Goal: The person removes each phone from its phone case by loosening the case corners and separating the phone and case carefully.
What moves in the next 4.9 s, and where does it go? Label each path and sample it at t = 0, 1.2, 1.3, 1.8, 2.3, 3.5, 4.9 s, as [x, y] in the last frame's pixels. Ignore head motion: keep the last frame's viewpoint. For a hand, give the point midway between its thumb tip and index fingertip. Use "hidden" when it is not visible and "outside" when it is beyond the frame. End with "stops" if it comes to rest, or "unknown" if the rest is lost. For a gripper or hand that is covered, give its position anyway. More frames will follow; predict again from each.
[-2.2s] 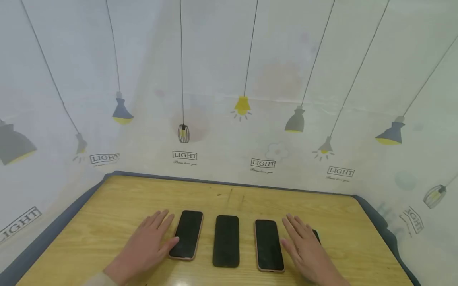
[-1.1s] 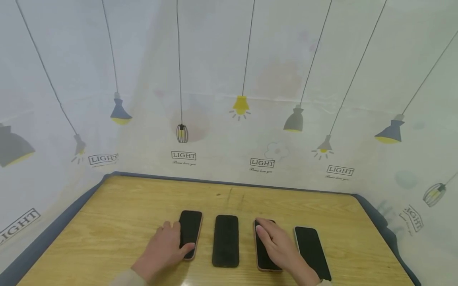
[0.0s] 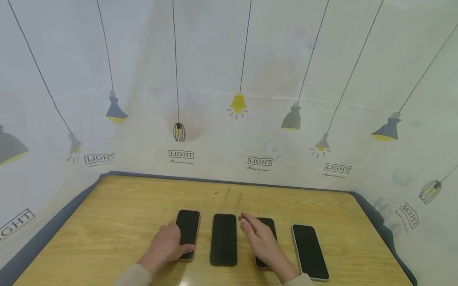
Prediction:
black phone with blue edges: [187, 233] [217, 234] [221, 235] [231, 237] [235, 236] [234, 233] [231, 219]
pink phone case: [187, 235] [216, 235] [220, 236] [231, 237] [235, 237] [234, 233] [231, 221]
left hand: [188, 234] [214, 233] [218, 234] [226, 235] [230, 235] [229, 231] [225, 218]
right hand: [241, 212] [240, 210] [240, 210] [245, 208] [247, 208] [251, 208] [238, 215]

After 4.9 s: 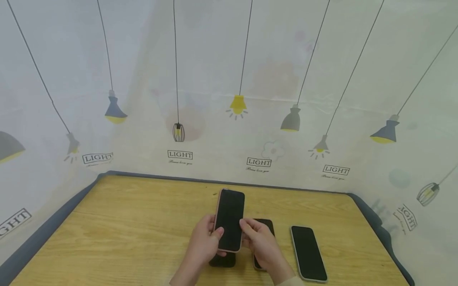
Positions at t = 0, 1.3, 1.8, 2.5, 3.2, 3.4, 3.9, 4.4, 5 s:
left hand: [224, 219] [222, 214] [222, 214] [218, 215] [218, 214] [220, 216] [221, 217] [220, 220] [215, 222]
right hand: [237, 216] [240, 220] [238, 219] [236, 226] [231, 238] [230, 239] [229, 240] [230, 238] [232, 235]

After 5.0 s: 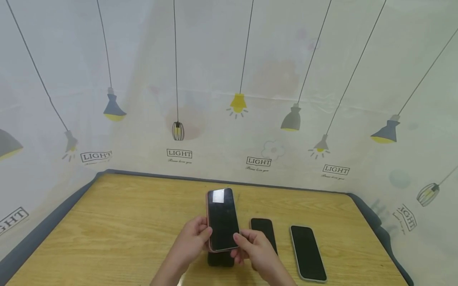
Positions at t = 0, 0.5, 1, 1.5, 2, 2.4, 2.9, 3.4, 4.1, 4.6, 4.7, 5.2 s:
black phone with blue edges: [223, 219] [228, 217] [231, 216] [232, 215] [236, 213] [236, 212] [233, 207] [226, 203] [220, 198] [216, 196] [216, 196] [212, 196]
pink phone case: [220, 221] [209, 220] [206, 220] [205, 220] [197, 222] [189, 223] [186, 225] [182, 227] stops
left hand: [215, 222] [208, 221] [201, 219] [200, 220] [192, 220] [185, 222] [181, 225] [177, 226] [179, 228] stops
right hand: [232, 235] [237, 233] [240, 230] [241, 229] [243, 227] [245, 226] [241, 221] [234, 215] [225, 208] [222, 205] [221, 205] [218, 204]

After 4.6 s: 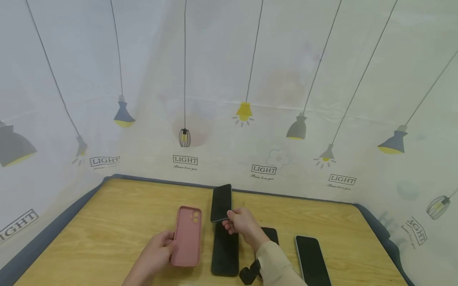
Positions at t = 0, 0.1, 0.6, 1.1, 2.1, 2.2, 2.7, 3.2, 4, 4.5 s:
black phone with blue edges: [221, 203] [221, 203] [217, 202] [215, 204] stops
pink phone case: [187, 236] [186, 236] [186, 237] [186, 236] [184, 236] [184, 236] [182, 237] [183, 240] [184, 246] [183, 246]
left hand: [182, 235] [182, 236] [181, 236] [181, 235] [180, 235] [180, 235] [179, 235] [178, 237] [178, 241] [175, 243]
right hand: [226, 212] [226, 212] [223, 211] [220, 211] [220, 214] [221, 214] [230, 208] [238, 213] [240, 222] [239, 225]

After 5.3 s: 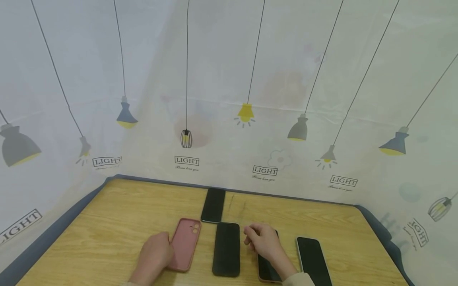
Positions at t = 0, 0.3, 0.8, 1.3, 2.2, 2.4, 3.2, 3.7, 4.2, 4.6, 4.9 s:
phone in black case: [226, 249] [226, 249] [226, 249] [226, 249] [226, 249] [228, 246] [230, 245] [232, 245] stops
left hand: [173, 240] [173, 240] [183, 237] [211, 239] [229, 252] [229, 254] [226, 247] [227, 246] stops
right hand: [244, 226] [245, 226] [249, 228] [252, 230] [255, 231] [256, 231] [255, 229] [254, 226] [250, 226] [246, 222] [246, 220]

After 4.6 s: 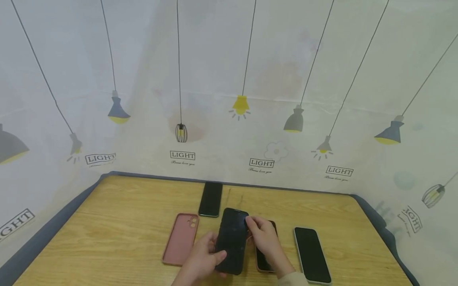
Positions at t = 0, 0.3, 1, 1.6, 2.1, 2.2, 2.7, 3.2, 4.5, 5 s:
phone in black case: [232, 241] [233, 240] [235, 235] [238, 230] [239, 230] [238, 230] [238, 230] [238, 230] [229, 220] [229, 219]
left hand: [226, 242] [228, 242] [231, 236] [233, 232] [234, 232] [233, 232] [232, 232] [232, 233] [223, 222] [223, 221]
right hand: [244, 216] [243, 214] [248, 211] [250, 205] [256, 207] [255, 208] [254, 208] [250, 207] [233, 238] [234, 232]

